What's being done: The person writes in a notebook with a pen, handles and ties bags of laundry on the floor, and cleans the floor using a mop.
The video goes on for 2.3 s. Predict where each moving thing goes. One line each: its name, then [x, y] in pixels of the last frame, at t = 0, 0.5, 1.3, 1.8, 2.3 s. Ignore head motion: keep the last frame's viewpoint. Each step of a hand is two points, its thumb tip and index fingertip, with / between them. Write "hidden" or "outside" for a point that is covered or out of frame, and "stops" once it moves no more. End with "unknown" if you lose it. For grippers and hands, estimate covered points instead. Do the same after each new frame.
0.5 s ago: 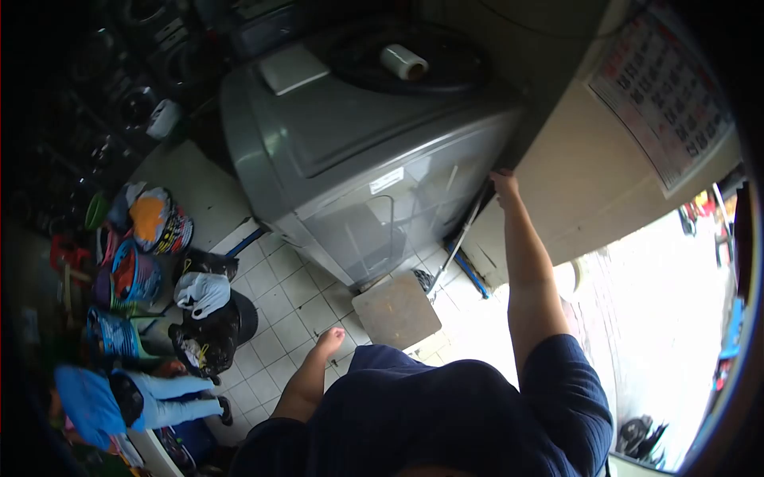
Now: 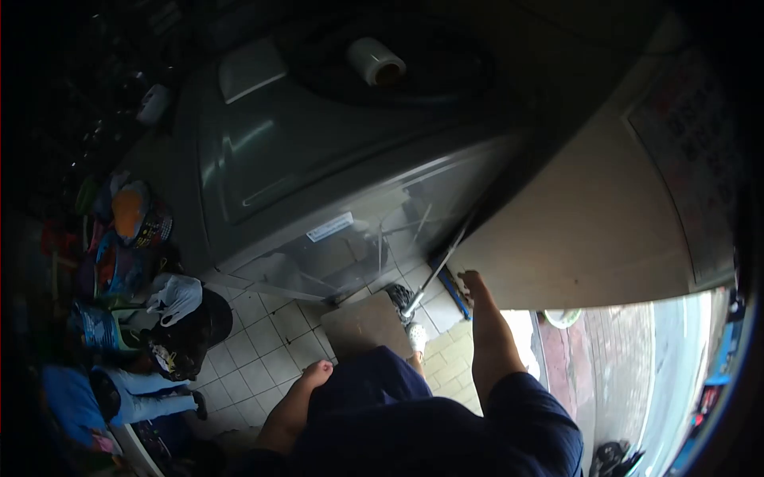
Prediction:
mop with metal handle: [445, 258] [442, 261] [454, 269] [426, 322] [414, 406]
left hand: [332, 368]/[330, 366] [364, 382]/[361, 380] [351, 369]/[350, 368] [339, 359]/[340, 355] [449, 370]/[449, 350]
right hand: [456, 276]/[462, 273] [451, 238]/[459, 234] [446, 260]/[450, 263] [465, 267]/[466, 267] outside/[497, 476]

